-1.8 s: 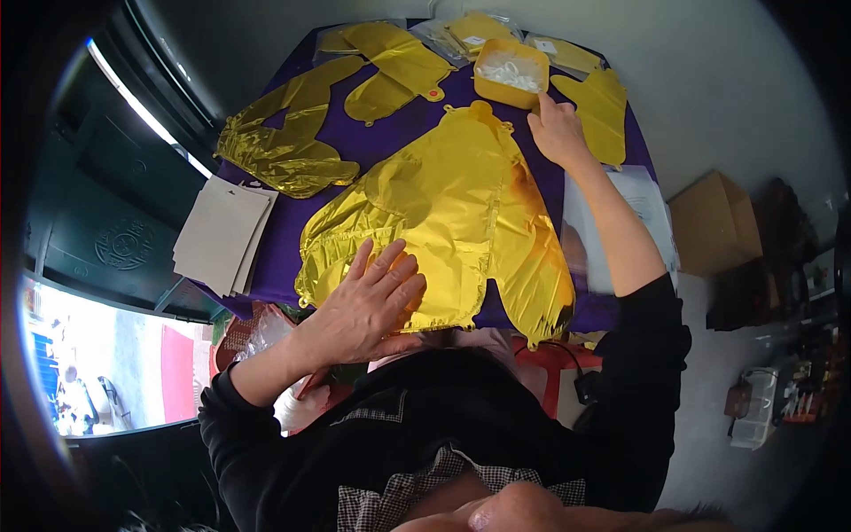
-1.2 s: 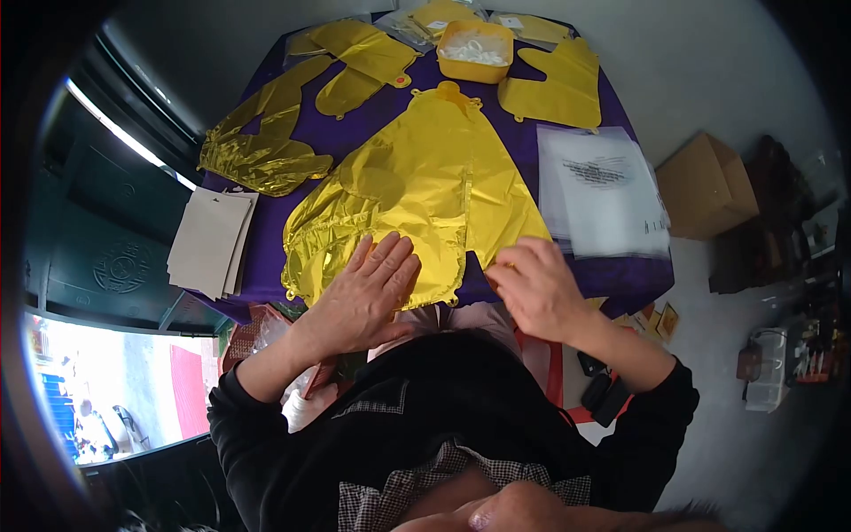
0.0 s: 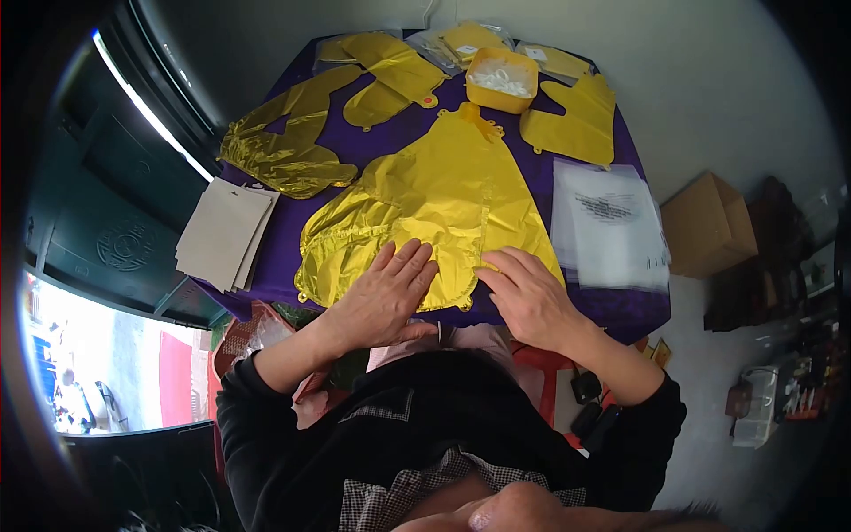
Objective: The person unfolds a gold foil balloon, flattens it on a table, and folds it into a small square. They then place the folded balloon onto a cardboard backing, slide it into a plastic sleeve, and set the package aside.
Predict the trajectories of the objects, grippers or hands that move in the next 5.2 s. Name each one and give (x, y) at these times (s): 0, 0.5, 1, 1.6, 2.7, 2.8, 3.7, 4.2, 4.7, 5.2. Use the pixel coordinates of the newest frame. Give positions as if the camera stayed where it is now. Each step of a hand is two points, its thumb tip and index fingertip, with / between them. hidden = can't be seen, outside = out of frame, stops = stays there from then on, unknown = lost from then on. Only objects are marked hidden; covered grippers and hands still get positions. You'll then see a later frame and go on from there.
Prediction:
left hand: (435, 330)/(433, 261) (431, 331)/(431, 262) (431, 331)/(428, 263) (435, 328)/(436, 259) (419, 299)/(416, 239) (377, 260)/(367, 222) (332, 263)/(308, 254) (328, 256)/(321, 231) (412, 269)/(416, 231) (375, 244)/(389, 230)
right hand: (496, 299)/(485, 272) (485, 256)/(472, 237) (517, 230)/(504, 217) (509, 227)/(497, 215) (445, 245)/(436, 232) (440, 248)/(435, 232) (435, 276)/(432, 241) (432, 276)/(428, 240) (434, 280)/(429, 250) (437, 278)/(424, 242)

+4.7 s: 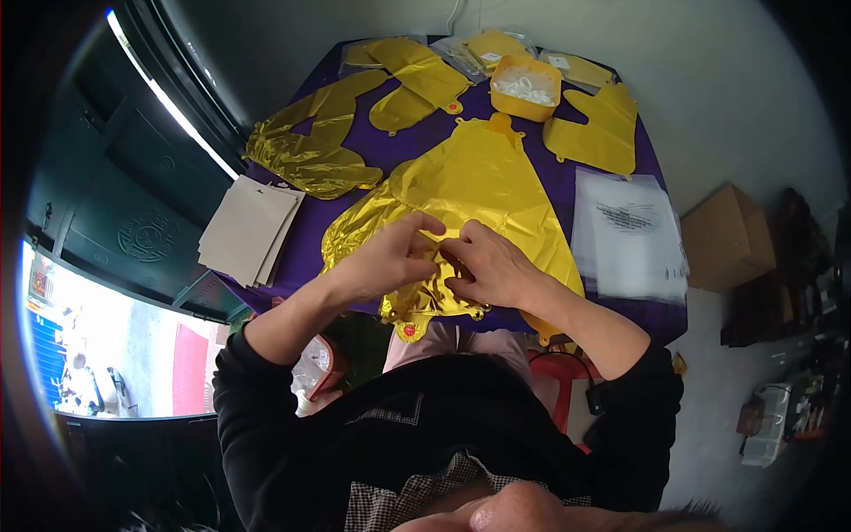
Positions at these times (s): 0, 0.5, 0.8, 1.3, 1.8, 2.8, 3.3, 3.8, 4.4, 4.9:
large gold foil balloon: (457, 215) (458, 214) (461, 213) (458, 214) (456, 214) (461, 213) (463, 218) (461, 220) (475, 223) (481, 222)
left hand: (434, 272)/(440, 236) (398, 246)/(413, 233) (387, 289)/(390, 242) (434, 300)/(413, 239) (454, 309)/(423, 245) (455, 308)/(422, 245) (453, 313)/(420, 245) (450, 317)/(425, 243) (344, 233)/(331, 230) (386, 212)/(372, 214)
right hand: (455, 284)/(451, 255) (458, 282)/(446, 247) (455, 282)/(449, 248) (455, 288)/(451, 249) (460, 286)/(451, 251) (518, 253)/(502, 227) (507, 290)/(497, 255) (446, 348)/(441, 286) stops

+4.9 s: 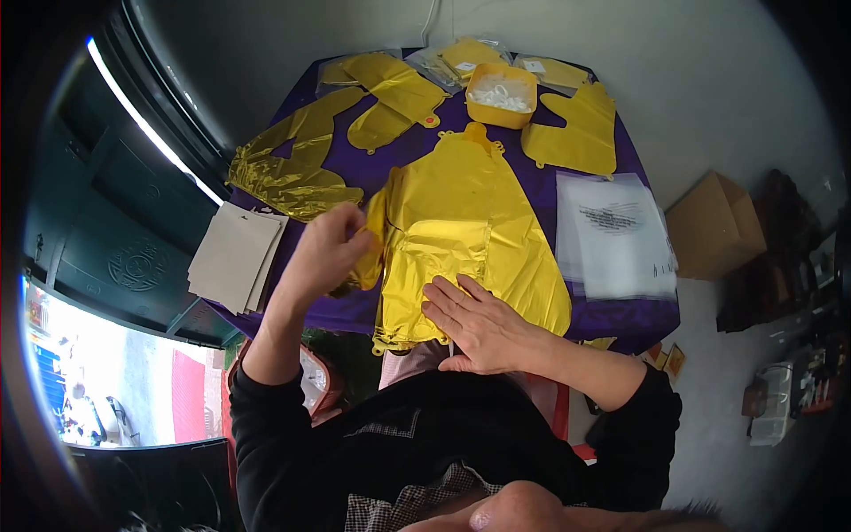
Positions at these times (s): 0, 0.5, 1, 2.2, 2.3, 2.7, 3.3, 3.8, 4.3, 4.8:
large gold foil balloon: (463, 237) (468, 237) (468, 238) (463, 241) (462, 241) (454, 240) (450, 239) (443, 239) stops
left hand: (368, 234)/(355, 236) (408, 224)/(409, 188) (419, 270)/(425, 204) (412, 292)/(420, 202) stops
right hand: (440, 365)/(429, 303) (442, 369)/(452, 321) (439, 366)/(430, 305) (557, 291)/(568, 290) (559, 283)/(565, 283) (547, 258)/(538, 251) (474, 276)/(481, 212) (445, 279)/(456, 228) (437, 282)/(444, 230) (434, 291)/(432, 239)

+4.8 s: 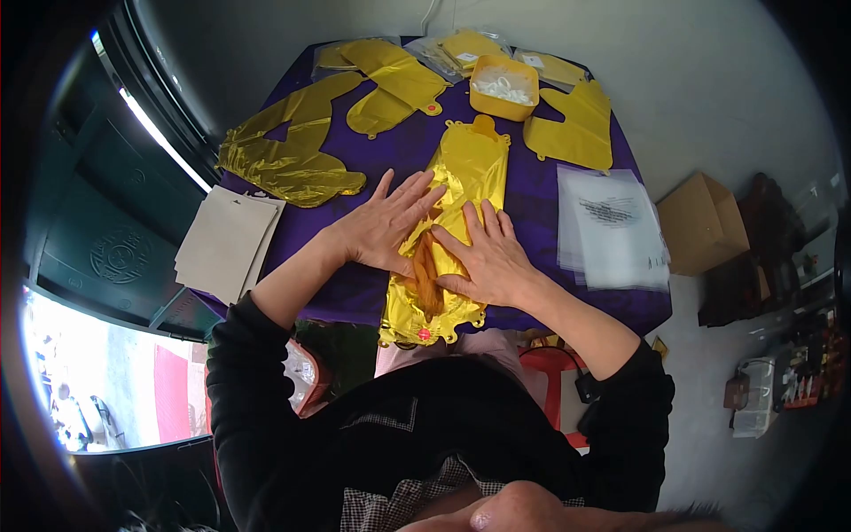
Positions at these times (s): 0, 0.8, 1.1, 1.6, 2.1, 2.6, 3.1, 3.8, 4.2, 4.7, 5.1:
large gold foil balloon: (449, 229) (448, 233) (457, 231) (485, 254) (492, 269) (491, 271) (492, 272) (490, 272) (491, 268) (492, 224) (492, 224)
left hand: (415, 269)/(439, 186) (381, 259)/(408, 261) (379, 261)/(412, 260) (422, 341)/(455, 300) (448, 327)/(459, 309) (443, 323)/(458, 307) (440, 316)/(455, 293) (439, 320)/(457, 301) (438, 315)/(455, 301) (452, 268)/(440, 269) (450, 261)/(435, 258)
right hand: (440, 279)/(438, 226) (469, 303)/(469, 238) (455, 314)/(450, 290) (513, 333)/(507, 322) (533, 362)/(528, 311) (533, 316)/(528, 304) (535, 317)/(528, 306) (535, 317)/(526, 305) (535, 315)/(528, 305) (528, 278)/(535, 264) (530, 282)/(545, 245)

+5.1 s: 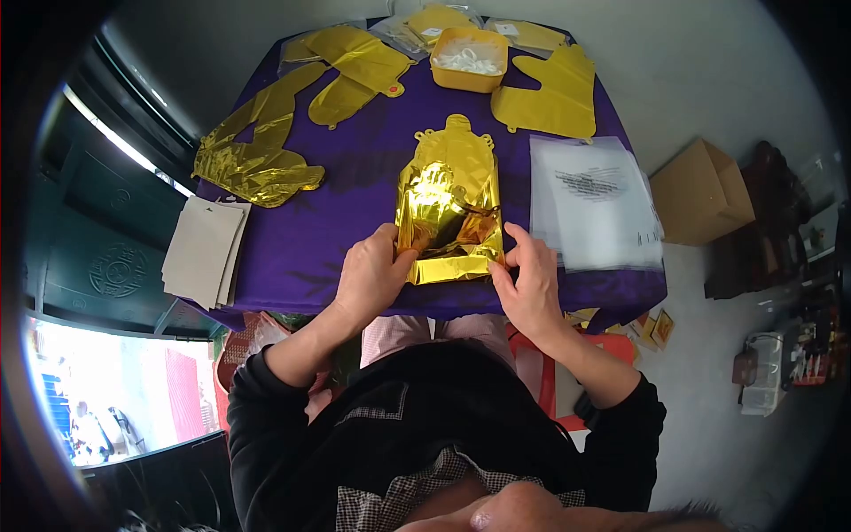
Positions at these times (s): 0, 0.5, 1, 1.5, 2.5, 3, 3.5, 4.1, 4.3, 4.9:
large gold foil balloon: (449, 207) (452, 224) (452, 222) (452, 221) (446, 242) (450, 283) (439, 307) (443, 322) stops
left hand: (409, 250)/(393, 248) (413, 267)/(400, 264) (411, 268)/(394, 248) (414, 264)/(373, 219) (427, 324)/(446, 270) (349, 309)/(365, 308) (385, 327)/(400, 330) (390, 331)/(401, 327) (392, 330)/(404, 326) (385, 328)/(396, 330)
right hand: (497, 267)/(509, 227) (495, 292)/(506, 254) (497, 290)/(501, 267) (495, 290)/(496, 276) (495, 316)/(476, 329) (489, 353)/(470, 366) (471, 384)/(469, 394) (488, 341)/(467, 354) (488, 333)/(470, 351) (484, 337)/(478, 360)

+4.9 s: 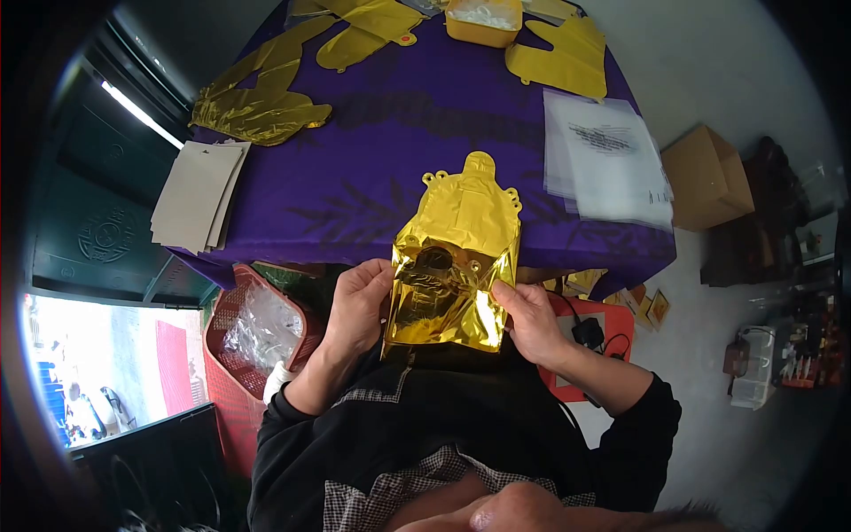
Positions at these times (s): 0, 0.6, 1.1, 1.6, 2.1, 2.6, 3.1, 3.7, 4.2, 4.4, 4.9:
left hand: (389, 268)/(402, 272) (395, 273)/(399, 268) (398, 271)/(404, 273) (403, 270)/(414, 262) (400, 264)/(419, 258) (394, 264)/(404, 265) (383, 264)/(405, 266) (395, 270)/(402, 276) (404, 271)/(406, 274) (404, 272)/(402, 273) (397, 272)/(401, 263)
right hand: (496, 282)/(489, 308) (496, 283)/(485, 309) (494, 288)/(477, 303) (484, 293)/(481, 309) (483, 291)/(470, 294) (483, 290)/(468, 288) (480, 296)/(464, 285) (474, 303)/(458, 282) (468, 301)/(455, 282) stops

